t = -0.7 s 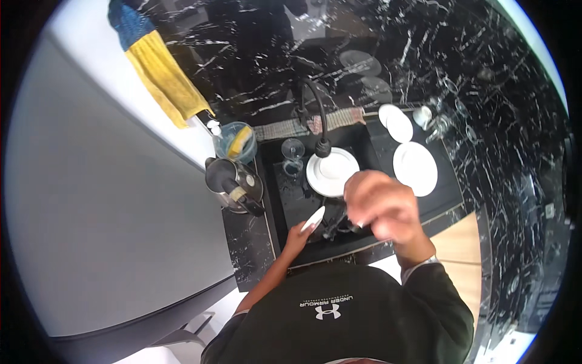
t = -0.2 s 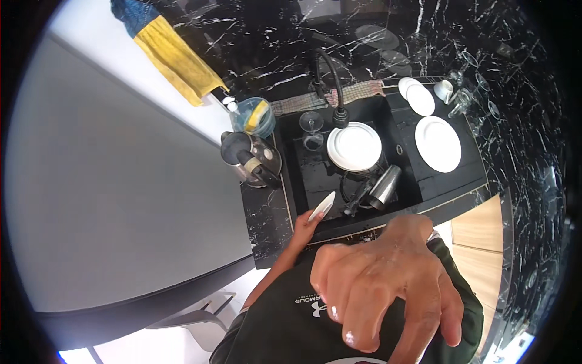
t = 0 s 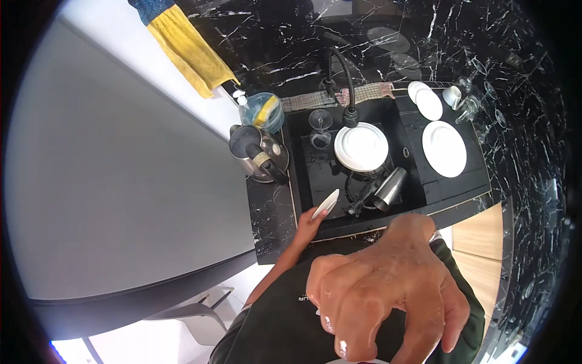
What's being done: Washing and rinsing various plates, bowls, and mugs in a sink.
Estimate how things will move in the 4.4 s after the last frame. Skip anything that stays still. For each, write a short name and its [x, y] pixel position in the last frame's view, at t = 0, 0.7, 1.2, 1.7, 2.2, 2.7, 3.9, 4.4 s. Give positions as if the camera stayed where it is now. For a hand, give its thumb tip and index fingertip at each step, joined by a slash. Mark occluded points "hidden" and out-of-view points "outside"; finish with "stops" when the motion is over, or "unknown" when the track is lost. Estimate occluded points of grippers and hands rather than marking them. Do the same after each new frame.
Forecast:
small white saucer: [326, 204] [328, 204] [329, 204] [331, 204] [333, 204] [334, 203] [356, 154] [354, 162]
right hand: [463, 360]/outside [484, 346]/outside [304, 195]/[305, 183] [296, 222]/[293, 199] [264, 221]/[261, 211] [386, 139]/[380, 136] [332, 103]/[325, 94] [355, 146]/[353, 144]

